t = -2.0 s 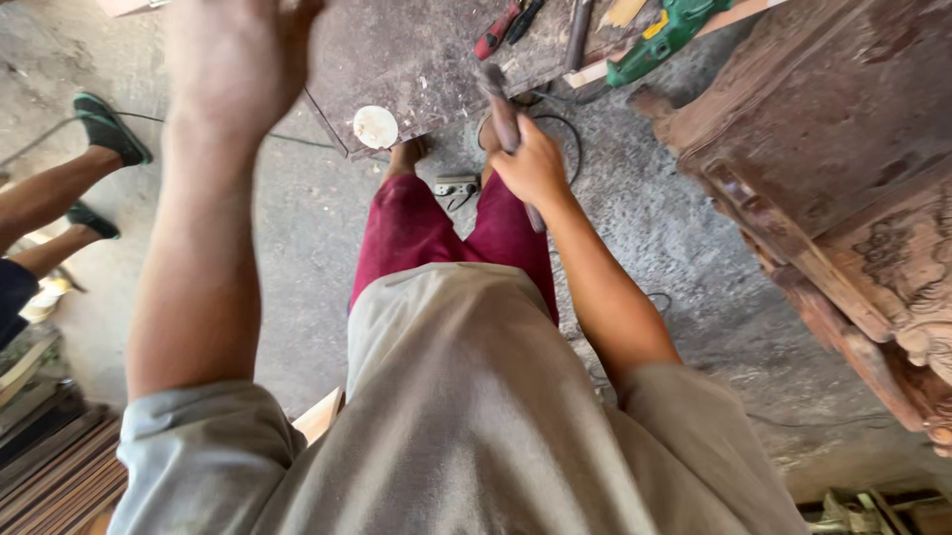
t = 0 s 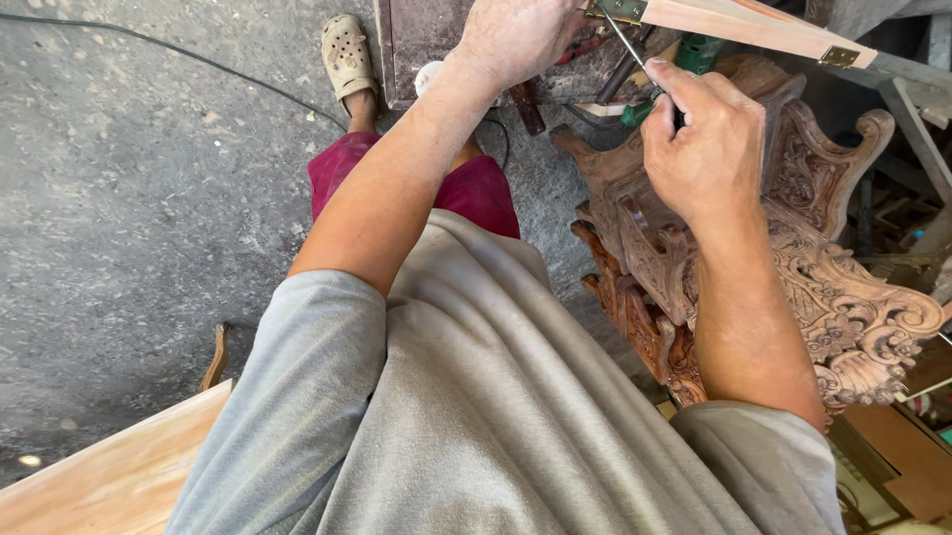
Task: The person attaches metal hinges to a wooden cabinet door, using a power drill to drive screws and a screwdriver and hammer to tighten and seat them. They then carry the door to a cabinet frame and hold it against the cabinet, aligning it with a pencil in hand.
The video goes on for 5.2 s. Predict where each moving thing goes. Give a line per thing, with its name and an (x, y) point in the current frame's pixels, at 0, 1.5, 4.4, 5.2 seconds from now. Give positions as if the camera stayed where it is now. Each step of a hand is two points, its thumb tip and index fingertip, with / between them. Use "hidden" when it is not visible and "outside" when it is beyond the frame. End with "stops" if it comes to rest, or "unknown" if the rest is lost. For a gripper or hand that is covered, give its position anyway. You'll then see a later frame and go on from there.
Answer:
wooden cabinet door with hinges: (721, 22) outside (684, 43) (687, 17)
black-handled screwdriver: (652, 74) (675, 52) (731, 55) (670, 18)
left hand: (581, 18)/(571, 9) (583, 14)/(583, 2) (546, 25)/(534, 20) outside
right hand: (668, 100)/(657, 65) (708, 88)/(691, 62) (712, 56)/(738, 30) (665, 1)/outside

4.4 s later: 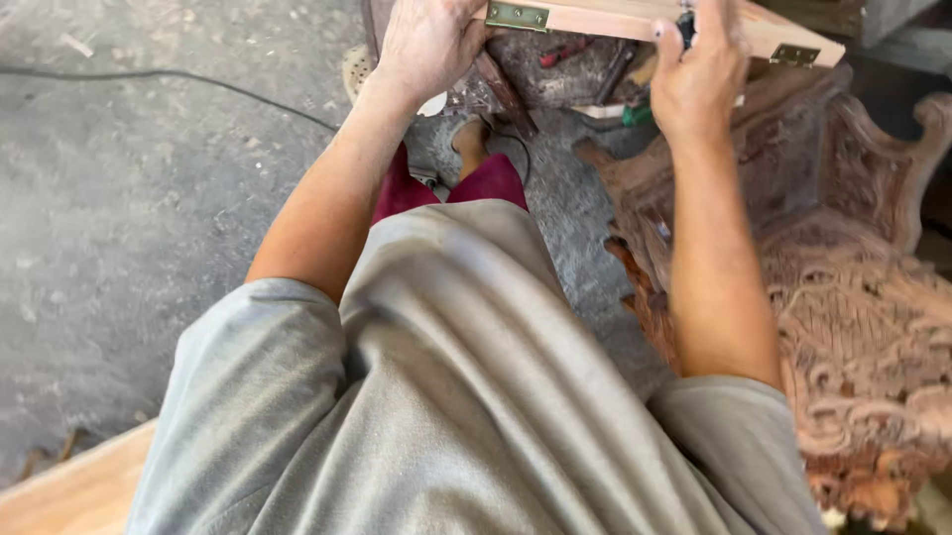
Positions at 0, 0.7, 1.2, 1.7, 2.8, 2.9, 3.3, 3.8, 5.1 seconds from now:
wooden cabinet door with hinges: (632, 19) outside outside outside (365, 93) (332, 86) (219, 179) (253, 251) (341, 340)
black-handled screwdriver: (686, 27) (726, 40) outside (740, 167) (475, 248) (449, 230) (488, 153) (521, 90) (486, 122)
left hand: (492, 18)/(480, 15) outside (571, 15)/outside outside (114, 158)/outside (68, 153)/outside (170, 317)/(138, 296) (249, 331)/(165, 360) (363, 449)/(324, 497)
right hand: (666, 30)/outside outside (827, 88)/(835, 88) (664, 156)/(664, 152) outside/(502, 3) outside (339, 47)/(376, 69) (524, 23)/(521, 29) (341, 241)/(350, 249)

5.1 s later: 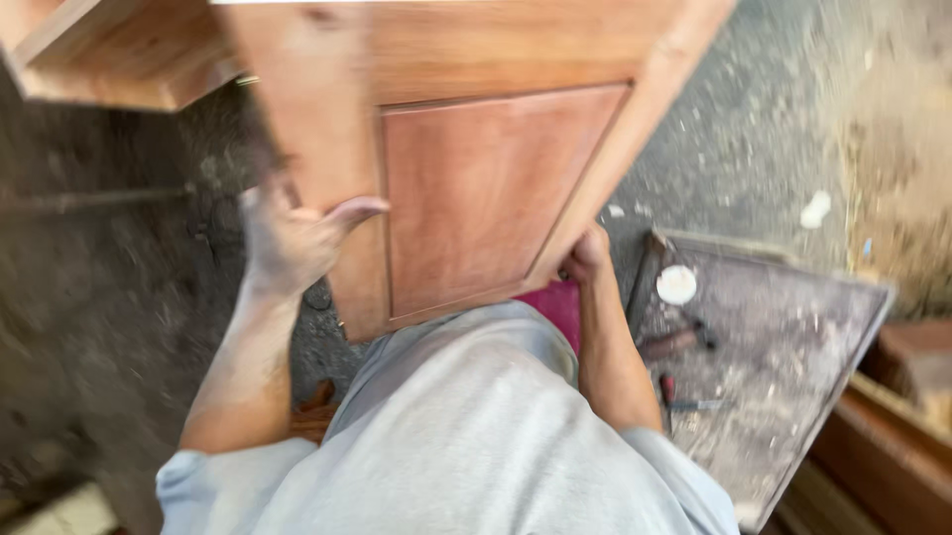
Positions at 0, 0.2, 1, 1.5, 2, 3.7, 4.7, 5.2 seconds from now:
wooden cabinet door with hinges: (491, 193) (450, 167) (224, 21) outside outside outside outside outside
yellow pencil: hidden hidden (406, 23) outside outside outside outside (247, 8)
left hand: (370, 212)/(290, 127) (313, 154)/(214, 75) (79, 30)/(53, 16) outside outside outside outside outside
right hand: (570, 205)/(549, 203) (550, 196)/(534, 189) (387, 20)/(394, 28) outside outside outside outside outside/(238, 10)

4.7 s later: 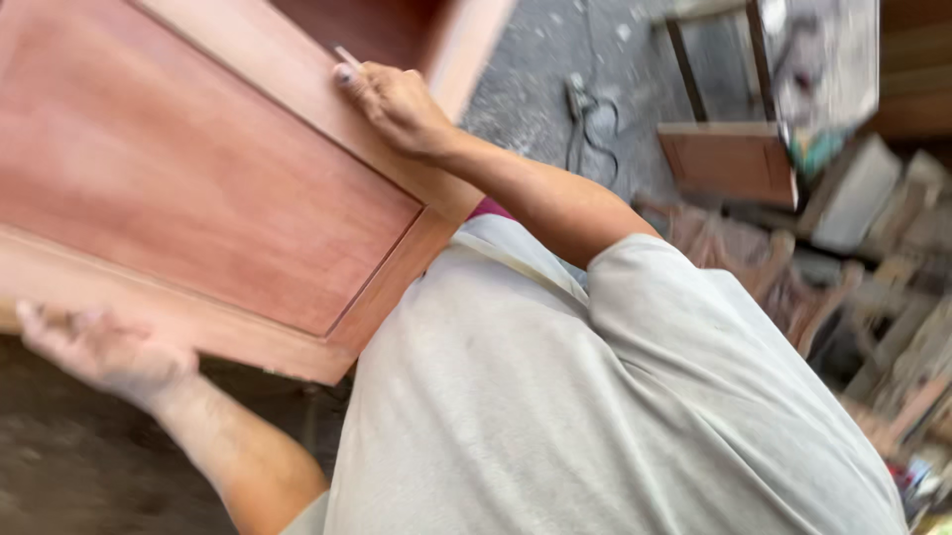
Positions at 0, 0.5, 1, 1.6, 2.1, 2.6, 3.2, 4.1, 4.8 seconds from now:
wooden cabinet door with hinges: (193, 178) (405, 87) (709, 37) (871, 63) (898, 22) (876, 152) (678, 199) (655, 303) (586, 348)
yellow pencil: (350, 59) (534, 83) (669, 158) (773, 175) (784, 136) (671, 278) (559, 419) (725, 506) hidden
left hand: (100, 311)/(40, 293) (298, 173)/(234, 92) outside outside outside (899, 133)/(907, 123) (691, 198)/(690, 198) (643, 319)/(639, 308) (571, 363)/(570, 351)
right hand: (349, 73)/(360, 95) (541, 84)/(506, 98) (678, 147)/(645, 153) (790, 162)/(761, 162) (803, 121)/(773, 122) (656, 248)/(644, 244) (565, 408)/(565, 403) (731, 489)/(724, 504) (779, 496)/(776, 499)

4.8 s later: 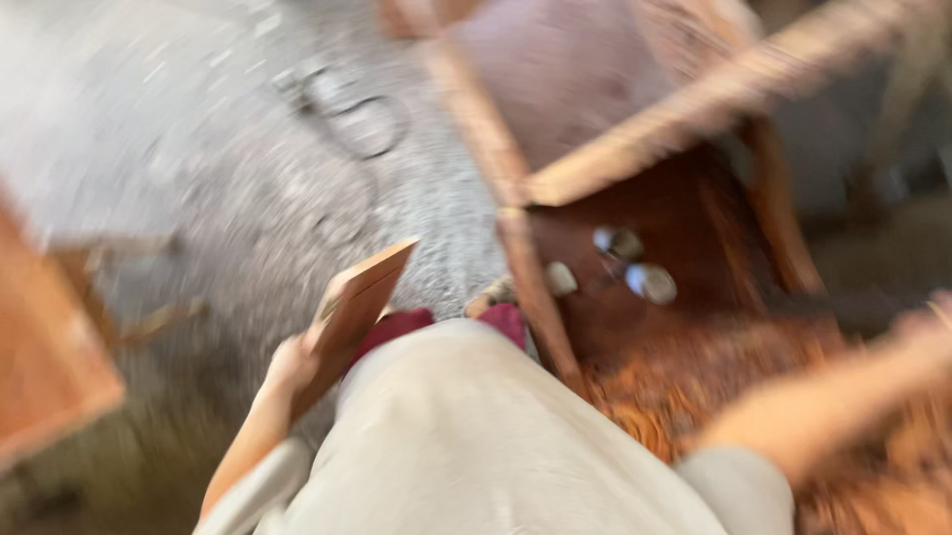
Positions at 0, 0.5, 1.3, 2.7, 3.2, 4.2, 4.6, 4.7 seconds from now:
wooden cabinet door with hinges: (354, 312) (296, 365) (245, 445) (158, 319) (156, 332) outside outside outside
dark steel carpenter's square: (848, 309) (594, 198) outside outside outside outside outside outside
left hand: (315, 344)/(325, 331) (299, 376)/(300, 358) (235, 441)/(234, 432) (137, 278)/(153, 282) (147, 307)/(158, 309) outside unknown
right hand: outside (593, 95)/(608, 97) outside outside outside outside outside outside

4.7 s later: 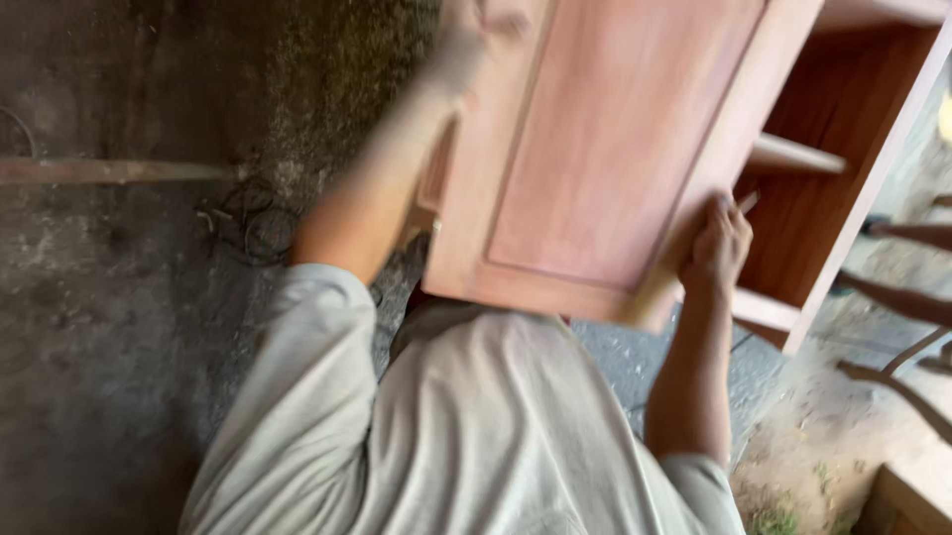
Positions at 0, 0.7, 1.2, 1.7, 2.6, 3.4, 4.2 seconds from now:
wooden cabinet door with hinges: (617, 141) (578, 89) (569, 92) (565, 87) (551, 121) (580, 113) (563, 138)
yellow pencil: (745, 204) (692, 146) (686, 144) (684, 137) (681, 130) (718, 118) (690, 186)
dark steel carpenter's square: (602, 277) (602, 277) (602, 277) (602, 277) (602, 277) (602, 277) (640, 281)
left hand: (542, 15)/outside (525, 36)/outside (500, 15)/outside (505, 13)/outside (479, 143)/(473, 101) (516, 69)/(464, 18) (482, 40)/(469, 105)
right hand: (723, 175)/(702, 172) (683, 106)/(664, 143) (676, 103)/(662, 119) (678, 90)/(671, 103) (679, 87)/(663, 121) (719, 57)/(696, 92) (668, 158)/(654, 154)

